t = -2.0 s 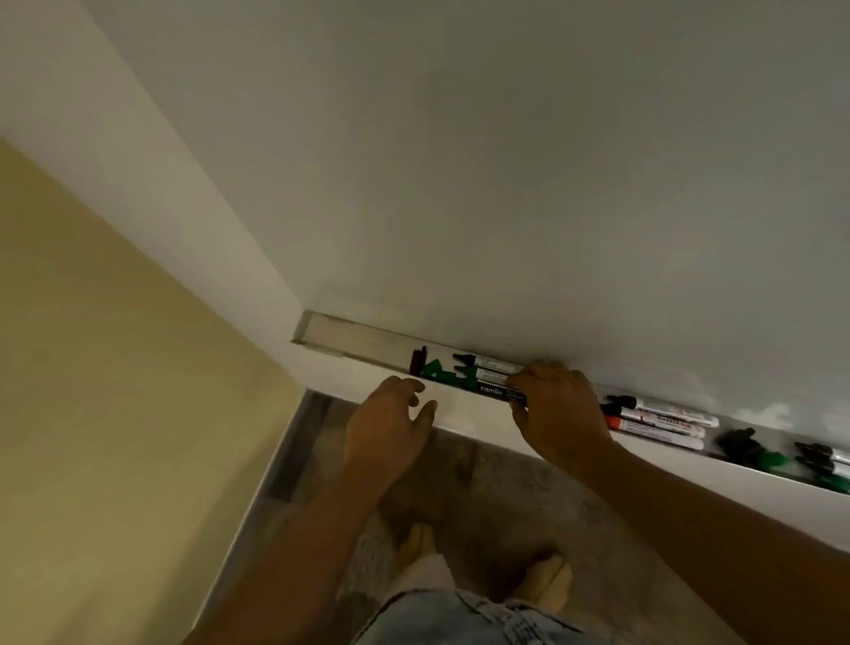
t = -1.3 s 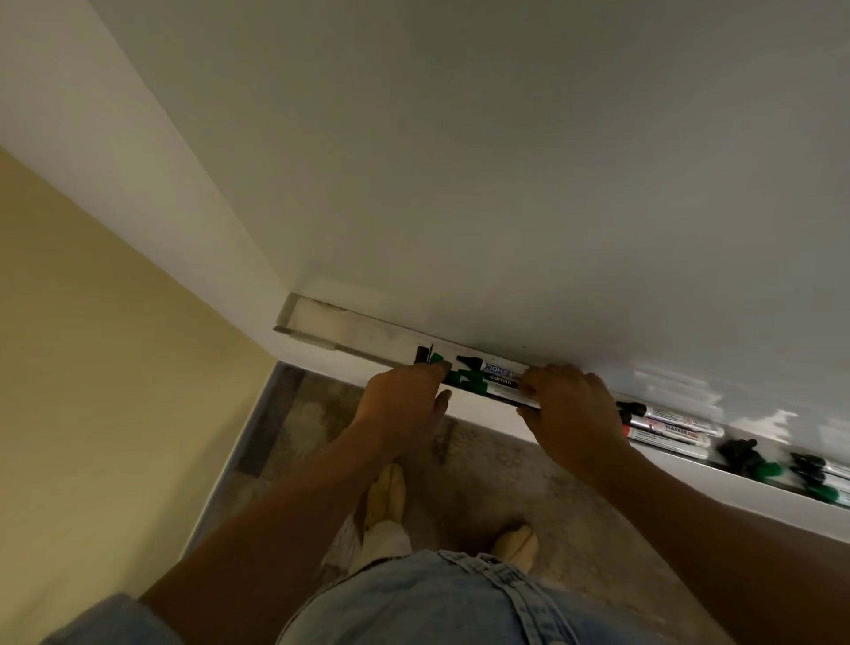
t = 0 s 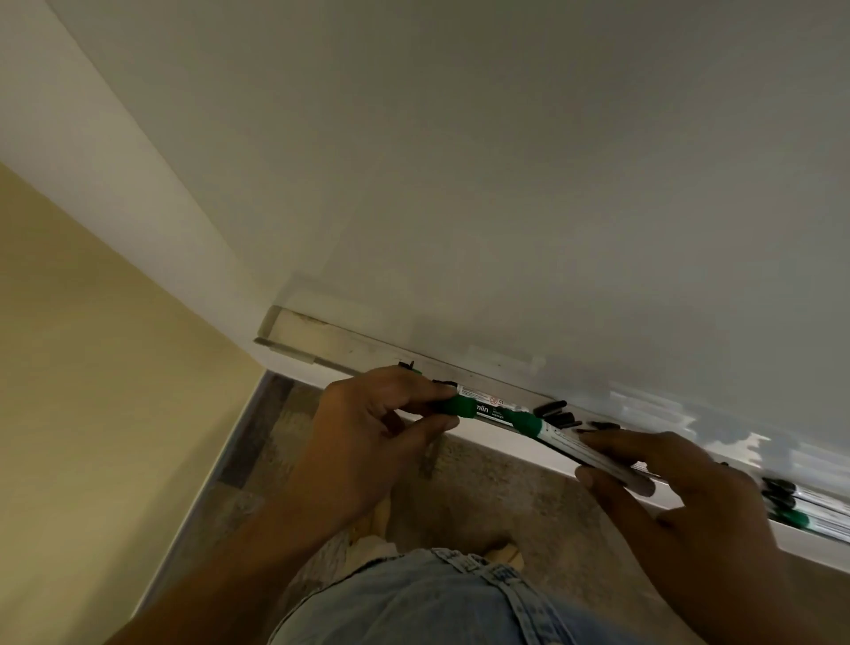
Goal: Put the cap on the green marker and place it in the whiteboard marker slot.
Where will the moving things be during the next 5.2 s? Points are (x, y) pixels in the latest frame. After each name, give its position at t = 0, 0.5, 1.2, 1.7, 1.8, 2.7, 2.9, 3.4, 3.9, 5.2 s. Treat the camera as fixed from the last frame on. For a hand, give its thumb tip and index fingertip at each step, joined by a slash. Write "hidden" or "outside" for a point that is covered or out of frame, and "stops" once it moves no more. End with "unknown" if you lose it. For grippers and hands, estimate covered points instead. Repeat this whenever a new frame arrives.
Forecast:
green marker: (579, 451) (577, 445) (565, 464) (535, 427) (519, 416) (478, 380) stops
green marker cap: (456, 406) (471, 406) (546, 455) (493, 409) (469, 398) (443, 368) stops
green marker: (487, 411) (487, 411) (487, 411) (487, 411) (487, 411) (487, 411) (487, 411) (487, 411) (486, 410) (538, 423)
green marker cap: (413, 378) (413, 378) (413, 378) (413, 378) (413, 378) (413, 378) (414, 377) (419, 380) (429, 380) (470, 407)
left hand: (449, 417)/(453, 386) (461, 413)/(471, 378) (540, 459)/(547, 430) (502, 420)/(505, 398) (473, 409)/(475, 385) (411, 379)/(397, 361) (412, 377)/(399, 359) (425, 375)/(421, 365) (426, 378)/(431, 371) (482, 419)/(491, 389)
right hand: (585, 476)/(590, 416) (583, 469)/(577, 419) (514, 439)/(511, 474) (500, 418)/(507, 410) (512, 430)/(527, 407) (492, 446)/(489, 406) (493, 441)/(494, 405) (499, 435)/(501, 406) (500, 435)/(500, 411) (544, 443)/(528, 408)

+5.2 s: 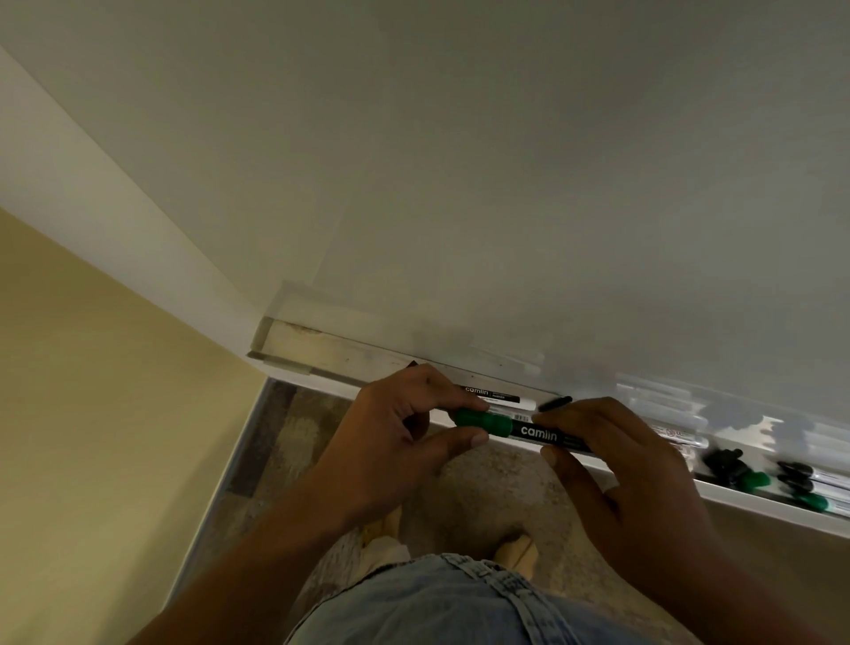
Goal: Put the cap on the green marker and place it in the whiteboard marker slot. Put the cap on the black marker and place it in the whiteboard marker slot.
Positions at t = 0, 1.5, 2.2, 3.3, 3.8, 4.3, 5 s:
green marker: (545, 434) (501, 407) (482, 406) stops
green marker cap: (473, 418) (446, 389) stops
black marker with blue label: (473, 400) (473, 400) (473, 400) (482, 412) (511, 413) (557, 416) (585, 430)
black marker cap: hidden hidden hidden (402, 387) (413, 395) (458, 395) (540, 420)
left hand: (486, 430)/(493, 397) (455, 395)/(458, 376) (438, 376)/(435, 361) (412, 388)/(411, 375) (428, 404)/(421, 381) (472, 409)/(466, 371) (550, 422)/(554, 389)
right hand: (552, 449)/(534, 414) (505, 422)/(511, 410) (507, 452)/(501, 431) (504, 431)/(508, 416) (542, 427)/(531, 399) (574, 434)/(558, 401) (527, 423)/(550, 439)

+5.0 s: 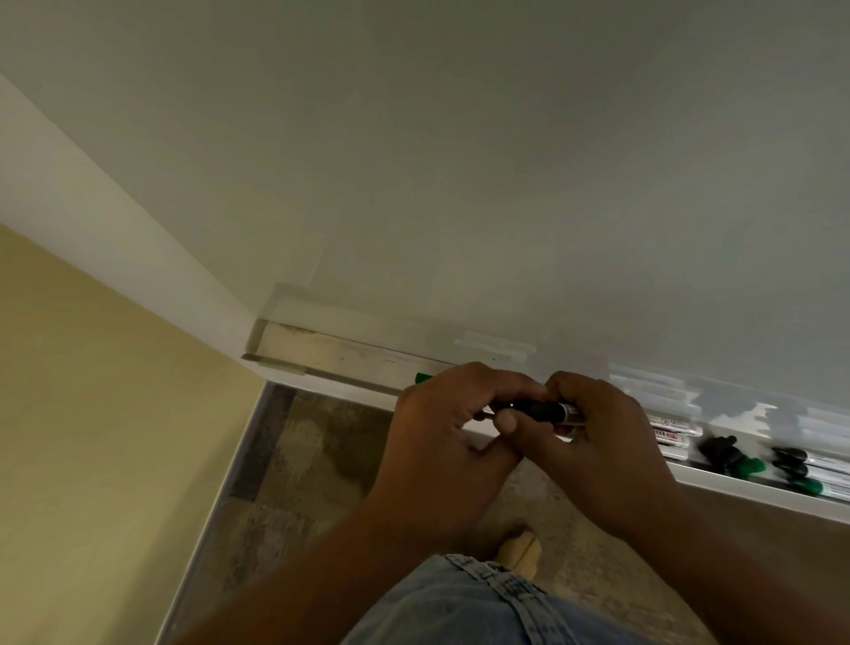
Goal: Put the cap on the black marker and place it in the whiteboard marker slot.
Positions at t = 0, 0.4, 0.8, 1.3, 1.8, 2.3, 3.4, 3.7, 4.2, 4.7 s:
green marker: (470, 385) (470, 385) (470, 385) (470, 385) (470, 385) (470, 385) (470, 385) (470, 385) (457, 388) (421, 378)
green marker: (471, 398) (471, 398) (471, 398) (471, 398) (471, 398) (471, 398) (471, 398) (471, 398) (462, 402) (423, 391)
green marker cap: (435, 390) (435, 390) (435, 390) (435, 390) (435, 390) (435, 390) (435, 390) (435, 390) (433, 396) (405, 387)
black marker with blue label: (564, 414) (560, 415) (553, 415) (552, 419) (548, 428) hidden (472, 375) (474, 377) (461, 375) (420, 364)
black marker cap: (527, 410) (535, 413) (538, 414) (537, 419) (533, 427) (485, 425) (427, 363) (433, 369) (428, 368) (381, 356)
left hand: (537, 411)/(540, 378) (526, 422)/(539, 386) (521, 420)/(532, 391) (525, 429)/(531, 392) (519, 439)/(524, 404) (523, 430)/(524, 394) (423, 360)/(416, 348) (424, 365)/(409, 352) (432, 409)/(409, 348) (420, 434)/(394, 360)
right hand: (513, 412)/(539, 428) (508, 404)/(517, 423) (503, 410)/(514, 433) (507, 407)/(506, 435) (496, 420)/(488, 415) (497, 412)/(473, 435) (496, 431)/(507, 381) (477, 455)/(495, 387) (465, 476)/(493, 390) (423, 464)/(448, 381)

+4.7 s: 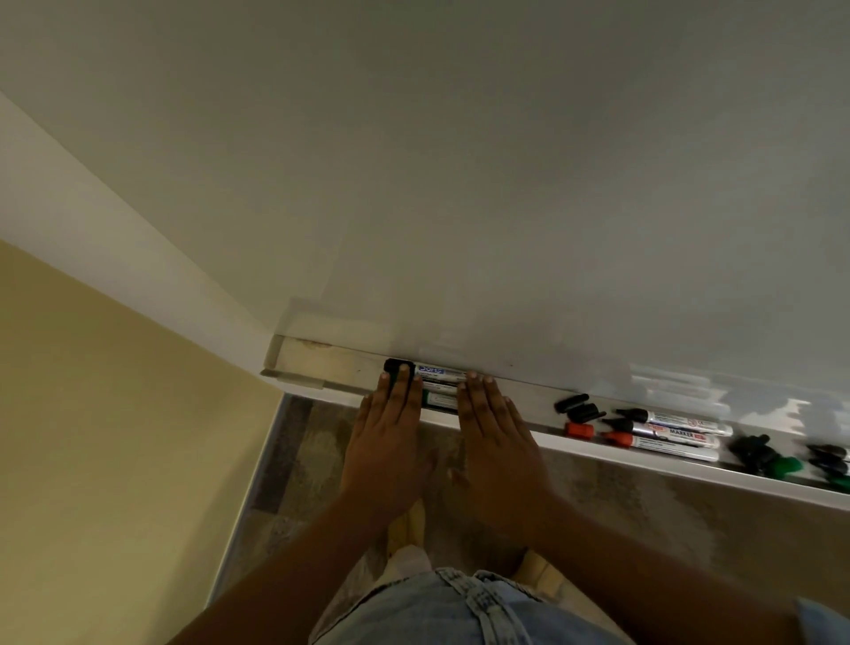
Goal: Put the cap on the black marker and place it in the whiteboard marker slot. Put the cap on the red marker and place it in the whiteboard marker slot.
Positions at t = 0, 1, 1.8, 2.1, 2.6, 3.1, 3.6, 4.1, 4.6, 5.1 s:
green marker cap: (433, 388) (407, 382) stops
green marker: (442, 402) (478, 410) stops
red marker: (663, 447) (663, 447) (694, 457) (727, 450) (821, 473) outside outside outside (849, 479) (794, 454)
red marker cap: (579, 431) hidden (620, 444) (676, 432) (827, 469) outside outside outside outside (822, 464)
left hand: (441, 443)/(411, 370) (601, 439)/(595, 421) (574, 433)/(585, 424) (605, 422)/(609, 409) (660, 430)/(667, 413) (665, 434)/(671, 416) (735, 364)/(739, 355) (682, 350)/(769, 366) (619, 415)/(608, 406) (607, 419)/(585, 416)
right hand: (445, 474)/(466, 389) (681, 484)/(676, 442) (690, 475)/(693, 454) (711, 464)/(709, 445) (749, 465)/(746, 440) (758, 469)/(760, 441) (768, 473)/(767, 447) (807, 481)/(771, 446) (732, 468)/(712, 459) (686, 461)/(671, 429)

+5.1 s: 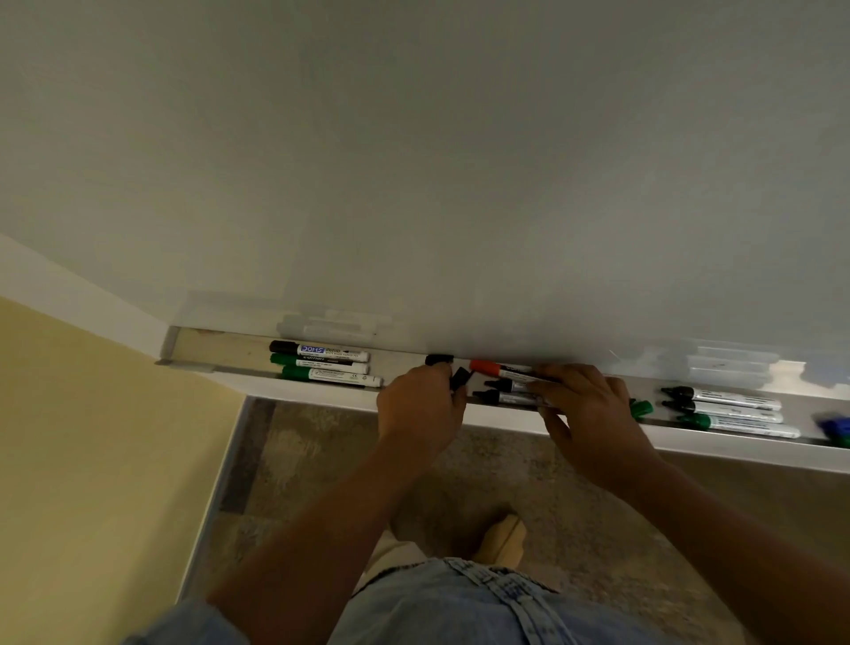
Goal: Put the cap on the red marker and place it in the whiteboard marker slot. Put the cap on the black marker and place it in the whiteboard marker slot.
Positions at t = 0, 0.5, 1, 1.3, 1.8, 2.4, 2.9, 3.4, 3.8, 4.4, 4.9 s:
red marker: (521, 372) (480, 368) stops
red marker cap: (485, 367) (446, 375) stops
black marker with red and white label: (518, 400) (518, 400) (518, 400) (514, 399) (516, 402) (520, 378) (515, 386) (482, 403) (467, 417) (484, 393) (497, 377)
black marker cap: (460, 379) (448, 386) (432, 394) (439, 397) (437, 399) (441, 380) (455, 379) (420, 395) (412, 410) (432, 384) (460, 373)
left hand: (466, 377)/(451, 377) (453, 388)/(441, 377) (433, 399)/(427, 394) (437, 404)/(435, 391) (436, 408)/(435, 394) (440, 394)/(442, 375) (470, 394)/(469, 375) (354, 309)/(454, 310) (369, 321)/(484, 331) (424, 315)/(447, 341) (427, 367)/(417, 352)
right hand: (544, 411)/(530, 383) (550, 408)/(549, 383) (526, 409)/(521, 381) (539, 422)/(536, 396) (533, 419)/(529, 399) (549, 398)/(535, 370) (520, 401)/(498, 376) (493, 430)/(469, 406) (488, 440)/(466, 414) (499, 407)/(495, 391) (534, 407)/(514, 393)

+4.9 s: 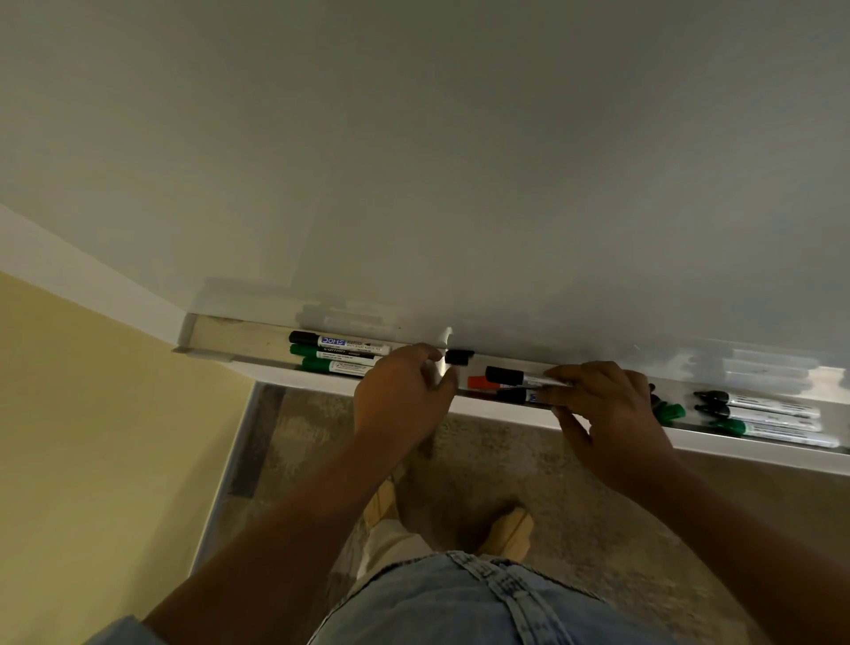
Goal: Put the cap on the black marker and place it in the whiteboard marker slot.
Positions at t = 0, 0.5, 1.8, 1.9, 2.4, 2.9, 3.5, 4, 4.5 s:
black marker with red and white label: (545, 382) (539, 382) (524, 371) stops
black marker cap: (503, 376) (501, 371) (479, 373) stops
black marker with blue label: (529, 396) (529, 396) (543, 403) (540, 401) (566, 309) (571, 333) (554, 375) hidden (490, 438)
black marker cap: (458, 356) (461, 359) (443, 392) (444, 394) (446, 319) (477, 343) (481, 369) (466, 402) (458, 410)
left hand: (455, 364)/(443, 348) (464, 368)/(451, 340) (446, 390)/(444, 367) (448, 392)/(451, 369) (441, 329)/(457, 288) (474, 346)/(496, 312) (455, 281)/(490, 278) (396, 254)/(514, 244) (455, 290)/(527, 308)
right hand: (563, 408)/(543, 393) (557, 427)/(548, 397) (557, 415)/(557, 403) (558, 414)/(551, 399) (600, 347)/(579, 305) (601, 371)/(560, 328) (567, 390)/(531, 352) (544, 422)/(512, 395) (509, 417)/(492, 392)

